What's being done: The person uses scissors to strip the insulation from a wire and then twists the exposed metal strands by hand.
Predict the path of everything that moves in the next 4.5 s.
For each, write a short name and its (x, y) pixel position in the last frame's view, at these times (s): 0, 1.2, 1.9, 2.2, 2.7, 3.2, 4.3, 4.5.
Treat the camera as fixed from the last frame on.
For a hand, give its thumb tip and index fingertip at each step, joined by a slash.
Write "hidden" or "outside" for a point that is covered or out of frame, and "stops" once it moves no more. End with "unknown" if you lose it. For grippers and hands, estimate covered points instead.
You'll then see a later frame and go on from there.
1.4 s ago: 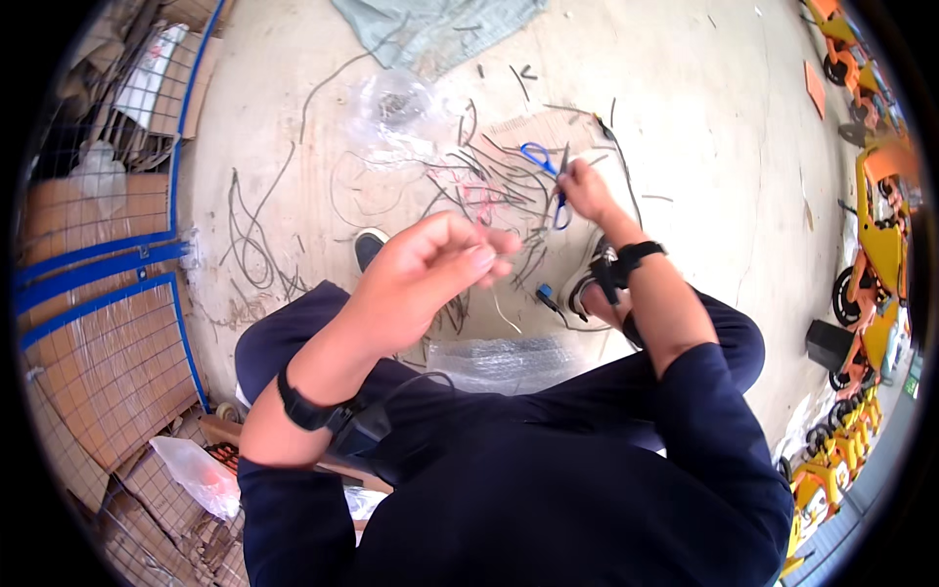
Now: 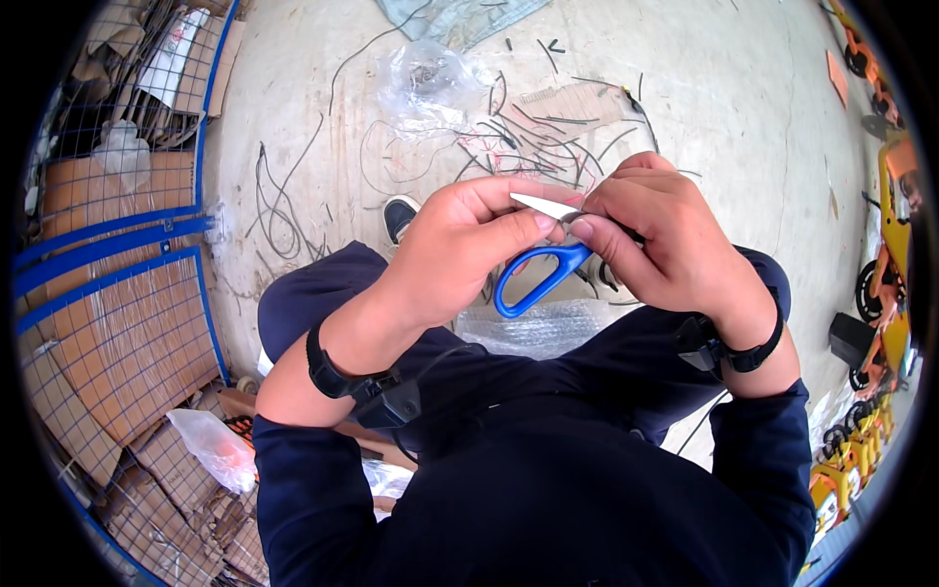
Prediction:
blue-handled scissors: (584, 232) (588, 227) (591, 226) (584, 228) (591, 218) (594, 208) (590, 211) (594, 197)
thin red wire: (566, 222) (563, 218) (562, 212) (561, 214) (556, 201) (547, 189) stops
left hand: (547, 214)/(573, 197) (543, 215)/(563, 204) (534, 207)/(558, 197) (537, 209)/(564, 196) (528, 199)/(550, 190) (529, 193)/(549, 186) (525, 188)/(542, 185) (523, 188)/(541, 182)
right hand: (583, 228)/(593, 224) (585, 223)/(601, 226) (586, 223)/(599, 225) (581, 226)/(594, 225) (586, 212)/(601, 218) (598, 190)/(608, 200) (587, 205)/(602, 212) (595, 186)/(605, 194)

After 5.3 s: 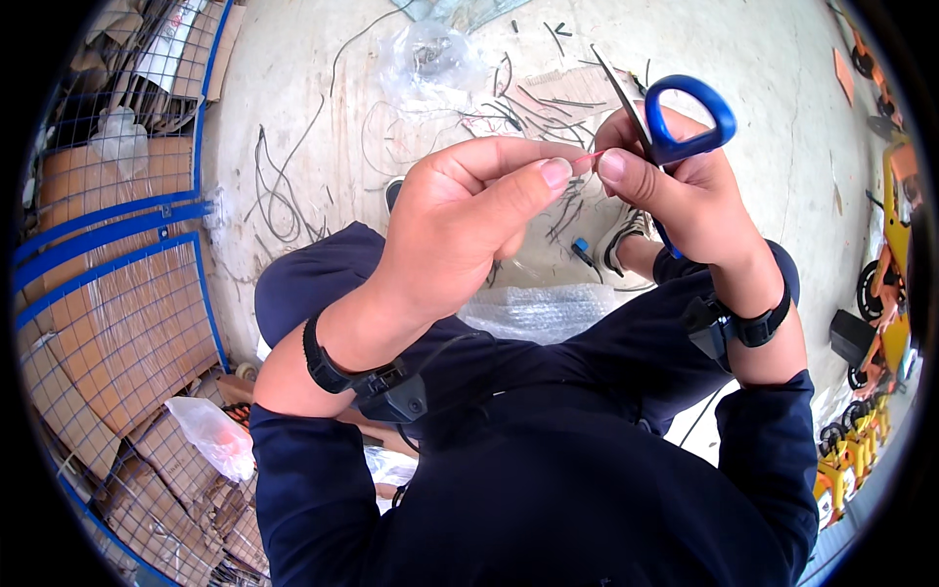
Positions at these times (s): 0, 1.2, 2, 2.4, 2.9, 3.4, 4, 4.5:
blue-handled scissors: (653, 150) (641, 165) (625, 99) (588, 195) (582, 205) stops
thin red wire: (578, 166) (577, 188) (539, 153) (545, 148) (545, 117) (551, 103) (534, 98) (537, 110)
left hand: (547, 166)/(574, 165) (556, 186)/(560, 186) (525, 152)/(550, 152) (526, 151)/(545, 147) (532, 115)/(546, 121) (540, 84)/(560, 80) (510, 80)/(545, 67) (502, 94)/(559, 85)
right hand: (597, 171)/(593, 162) (592, 197)/(589, 186) (613, 116)/(613, 109) (596, 203)/(599, 199) (565, 118)/(578, 128) (535, 136)/(512, 124) (555, 70)/(505, 83) (555, 126)/(533, 116)

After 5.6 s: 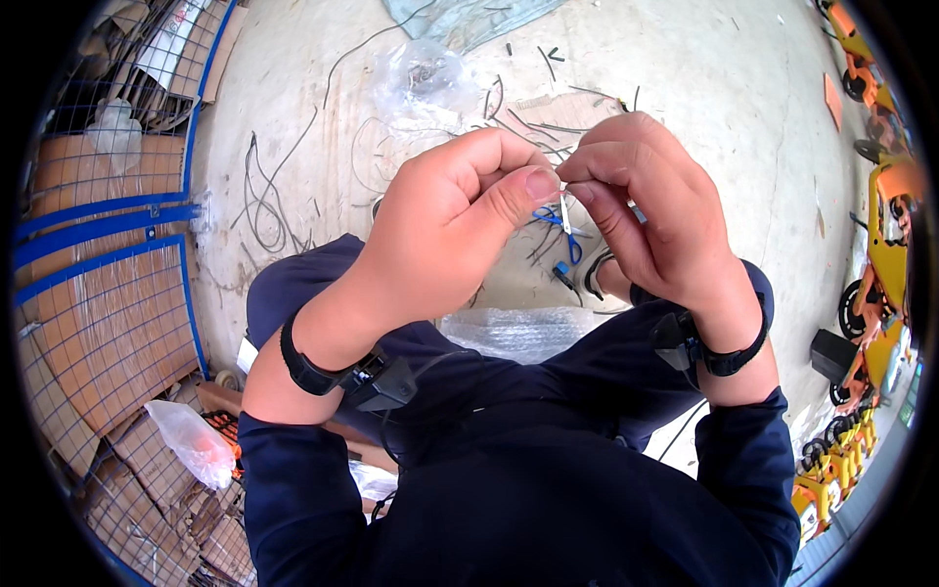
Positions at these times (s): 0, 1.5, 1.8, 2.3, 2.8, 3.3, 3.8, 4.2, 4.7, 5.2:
thin red wire: (563, 188) (554, 199) (557, 217) (572, 238) (564, 240) (579, 209) (572, 215) (566, 223) (558, 204) (560, 212)
left hand: (549, 174)/(545, 186) (511, 200)/(533, 192) (513, 212)/(532, 209) (548, 237)/(531, 245) (545, 224)/(528, 256) (547, 184)/(560, 193) (541, 226)/(543, 208) (525, 220)/(543, 210) (534, 209)/(541, 184) (514, 205)/(542, 194)
right hand: (583, 185)/(577, 170) (579, 211)/(568, 199) (579, 219)/(566, 222) (591, 249)/(574, 248) (583, 246)/(561, 246) (596, 215)/(577, 223) (598, 218)/(590, 217) (586, 227)/(572, 229) (585, 218)/(575, 203) (580, 216)/(567, 219)

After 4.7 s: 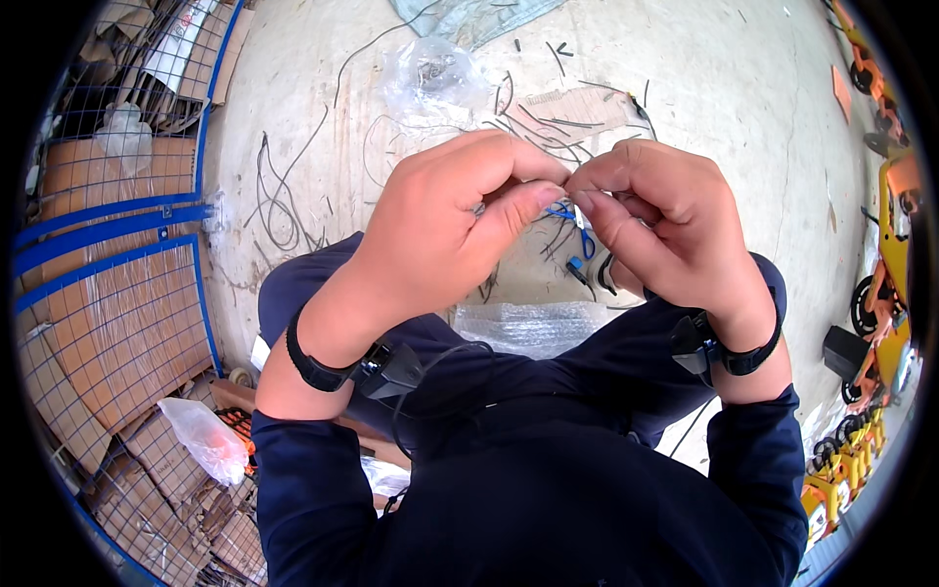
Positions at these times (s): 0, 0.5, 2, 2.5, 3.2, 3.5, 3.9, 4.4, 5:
thin red wire: (568, 195) (570, 203) (575, 208) (555, 192) (566, 172) (562, 182) (558, 201) (568, 220) (562, 184)
left hand: (543, 201)/(550, 176) (524, 197)/(552, 186) (526, 208)/(561, 197) (506, 183)/(539, 172) (522, 169)/(526, 148) (535, 186)/(543, 174) (517, 198)/(528, 195) (535, 225)/(533, 229) (545, 180)/(536, 199)
right hand: (595, 210)/(585, 195) (590, 208)/(577, 211) (590, 213)/(576, 223) (566, 204)/(554, 200) (586, 191)/(576, 186) (589, 189)/(576, 175) (583, 201)/(570, 195) (587, 219)/(569, 227) (580, 193)/(563, 188)

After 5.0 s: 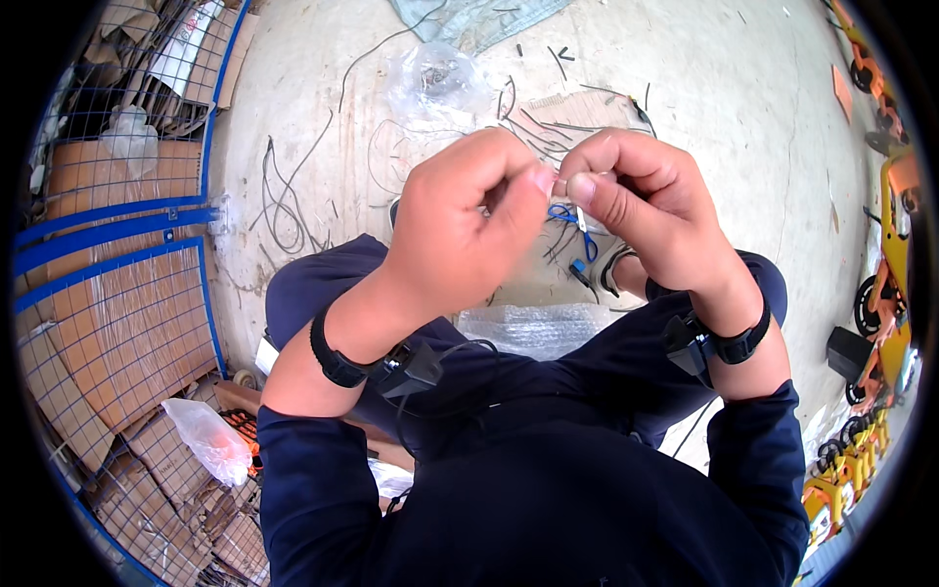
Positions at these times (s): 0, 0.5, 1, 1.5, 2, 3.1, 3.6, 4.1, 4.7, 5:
blue-handled scissors: (581, 225) (581, 225) (581, 225) (581, 225) (579, 213) (436, 146) (526, 119) (559, 95) (549, 127) (577, 134)
thin red wire: (560, 183) (542, 163) (539, 168) (500, 134) (550, 183) (550, 150) (565, 155) (567, 166) stops
left hand: (544, 179)/(535, 198) (532, 138)/(562, 152) (552, 149)/(564, 169) (510, 175)/(518, 182) (545, 208)/(551, 232) (511, 176)/(560, 154) (538, 183)/(579, 166) (540, 187)/(578, 176) (547, 196)/(591, 182) (545, 196)/(587, 180)
right hand: (578, 192)/(561, 187) (562, 185)/(557, 192) (558, 196)/(558, 213) (591, 221)/(601, 213) (575, 233)/(584, 223) (575, 192)/(592, 189) (585, 191)/(603, 185) (603, 162)/(624, 173) (585, 198)/(608, 197) (588, 198)/(613, 200)

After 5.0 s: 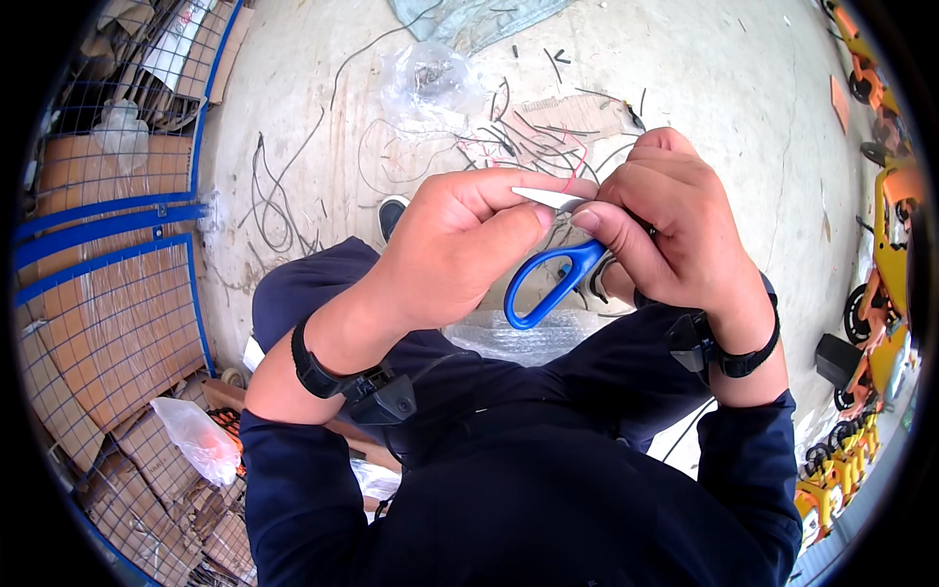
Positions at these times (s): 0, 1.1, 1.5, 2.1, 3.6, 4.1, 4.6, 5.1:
blue-handled scissors: (591, 225) (599, 214) (589, 219) (590, 215) (598, 215) stops
thin red wire: (568, 185) (555, 164) (566, 173) (565, 168) (565, 166) (571, 163) (568, 156) (572, 163)
left hand: (538, 214)/(582, 197) (525, 191)/(572, 168) (532, 205)/(579, 182) (533, 204)/(575, 185) (536, 213)/(579, 181) (534, 216)/(588, 183) (530, 203)/(582, 169) (539, 211)/(592, 181)

